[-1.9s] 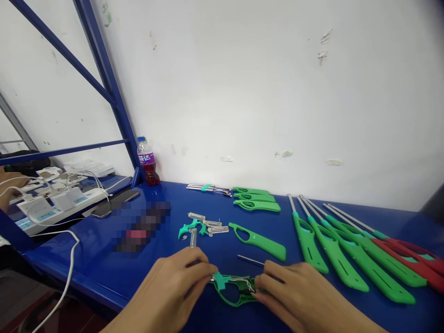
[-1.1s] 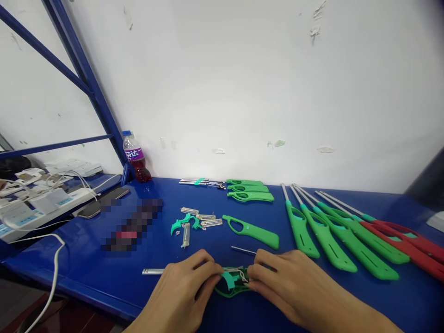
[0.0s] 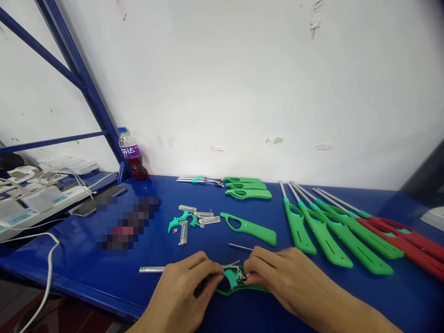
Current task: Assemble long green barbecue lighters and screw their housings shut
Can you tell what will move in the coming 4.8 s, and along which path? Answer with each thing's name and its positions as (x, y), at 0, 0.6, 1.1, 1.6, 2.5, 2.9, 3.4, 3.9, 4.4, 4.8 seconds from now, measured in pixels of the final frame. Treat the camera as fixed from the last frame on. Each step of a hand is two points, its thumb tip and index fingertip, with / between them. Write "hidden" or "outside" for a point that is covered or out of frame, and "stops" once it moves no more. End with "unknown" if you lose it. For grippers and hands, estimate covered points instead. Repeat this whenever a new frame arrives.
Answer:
left hand: (218, 270)/(227, 276) (214, 261)/(227, 269) (213, 261)/(226, 271) (215, 261)/(227, 270) (227, 279)/(231, 273) (232, 277)/(228, 273) (227, 276)/(230, 273) (227, 277)/(231, 275) (226, 277)/(233, 273) (223, 278)/(233, 273)
right hand: (247, 277)/(250, 277) (246, 282)/(250, 283) (246, 282)/(251, 283) (247, 282)/(251, 282) (249, 282)/(253, 283) (249, 282)/(252, 285) (254, 279)/(250, 286) (255, 280)/(252, 287) (253, 286)/(250, 291) (255, 294)/(249, 290)

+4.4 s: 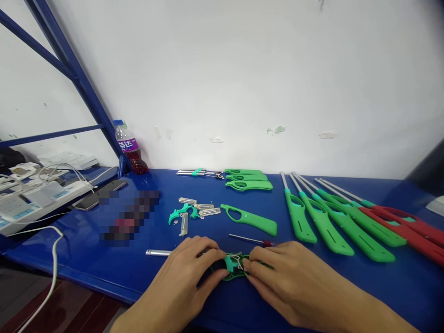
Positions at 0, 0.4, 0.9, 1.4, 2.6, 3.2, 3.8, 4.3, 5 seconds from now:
open green lighter body with metal barrel: (235, 266) (235, 267) (233, 267) (233, 266) (240, 274) (239, 275) (239, 276) (240, 276) (240, 272)
teal lighter trigger: (230, 264) (229, 265) (227, 265) (228, 264) (235, 270) (235, 271) (235, 272) (235, 273) (236, 269)
left hand: (225, 267)/(232, 263) (222, 267)/(232, 263) (204, 258)/(218, 247) (199, 255)/(205, 260) (215, 264)/(227, 265) (209, 262)/(222, 262) (200, 260)/(219, 275) (184, 270)/(230, 270) (203, 259)/(220, 262)
right hand: (252, 275)/(249, 280) (255, 282)/(249, 279) (249, 278)/(249, 279) (250, 278)/(249, 278) (259, 267)/(237, 260) (260, 267)/(239, 262) (260, 264)/(242, 266) (258, 264)/(243, 264) (261, 266)/(246, 270)

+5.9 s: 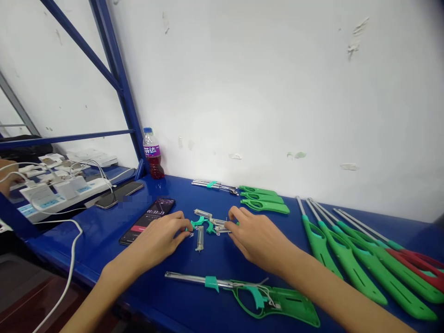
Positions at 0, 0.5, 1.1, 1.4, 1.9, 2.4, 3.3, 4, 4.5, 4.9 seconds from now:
clear fuel tank with white valve: (223, 228) (225, 231) (248, 238) (249, 249) (244, 255) (240, 259) (235, 271) (233, 275) (240, 259) (285, 251)
left hand: (189, 230)/(191, 235) (189, 228)/(190, 237) (208, 230)/(209, 236) (227, 239)/(228, 243) (239, 248)/(235, 244) (236, 250)/(234, 245) (237, 261)/(235, 259) (237, 264)/(230, 271) (241, 257)/(237, 253) (254, 271)/(261, 280)
right hand: (236, 233)/(232, 233) (232, 235)/(231, 228) (248, 243)/(250, 242) (243, 253)/(249, 251) (241, 257)/(250, 263) (243, 257)/(251, 269) (243, 267)/(248, 284) (240, 277)/(243, 291) (250, 259)/(246, 264) (286, 254)/(282, 252)

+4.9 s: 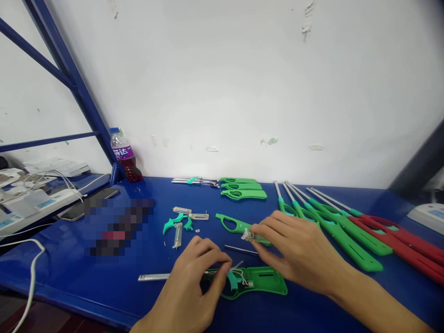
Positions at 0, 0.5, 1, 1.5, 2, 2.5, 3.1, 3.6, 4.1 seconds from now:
clear fuel tank with white valve: (251, 236) (251, 259) (248, 263) (249, 263) (247, 265) (245, 264) stops
right hand: (255, 239)/(252, 237) (255, 263)/(252, 262) (253, 266)/(252, 266) (254, 264)/(252, 265) (254, 266)/(258, 271) (254, 265)/(252, 267) (254, 267)/(250, 267) stops

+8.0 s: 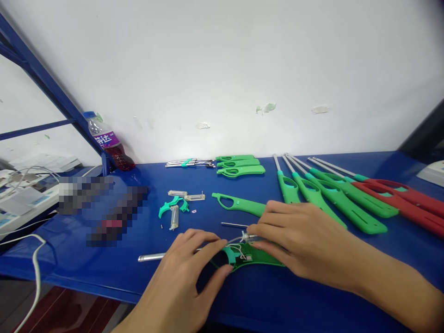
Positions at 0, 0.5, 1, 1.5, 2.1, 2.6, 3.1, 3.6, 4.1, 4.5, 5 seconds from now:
clear fuel tank with white valve: (250, 238) (256, 244) (253, 248) (251, 249) (248, 248) (248, 248) (248, 249) (248, 252) (249, 250) (249, 252) (252, 252)
left hand: (224, 261)/(231, 244) (226, 264)/(232, 247) (222, 266)/(232, 247) (221, 269)/(233, 249) (219, 267)/(232, 248) (218, 266)/(239, 250) (218, 266)/(238, 256) (210, 261)/(231, 241) (195, 250)/(210, 241) (229, 269)/(245, 258) (231, 268)/(249, 259)
right hand: (253, 242)/(249, 238) (255, 246)/(255, 248) (258, 251)/(251, 253) (257, 251)/(249, 253) (255, 248)/(245, 248) (254, 250)/(248, 251) (254, 251)/(249, 252) (250, 258)/(243, 252) (251, 252)/(244, 249) (254, 255)/(252, 257) (252, 254)/(251, 255)

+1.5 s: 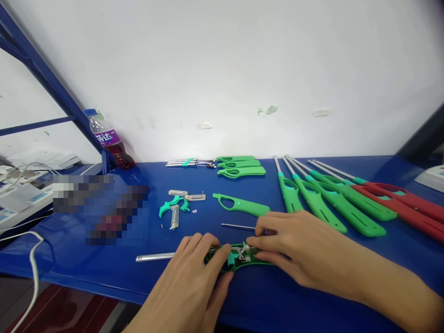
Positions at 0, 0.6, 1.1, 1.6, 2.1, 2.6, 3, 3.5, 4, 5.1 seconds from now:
left hand: (222, 267)/(235, 249) (220, 266)/(233, 248) (220, 265)/(240, 250) (219, 265)/(239, 255) (212, 260)/(232, 240) (196, 249)/(211, 240) (230, 268)/(246, 257) (232, 267)/(250, 259) (234, 267)/(247, 262) (224, 266)/(246, 243)
right hand: (258, 250)/(251, 252) (256, 247)/(247, 247) (256, 249)/(249, 251) (255, 250)/(250, 251) (251, 257)/(244, 252) (252, 251)/(245, 249) (255, 254)/(253, 256) (253, 253)/(252, 254) (275, 214)/(249, 206) (257, 204)/(263, 202)

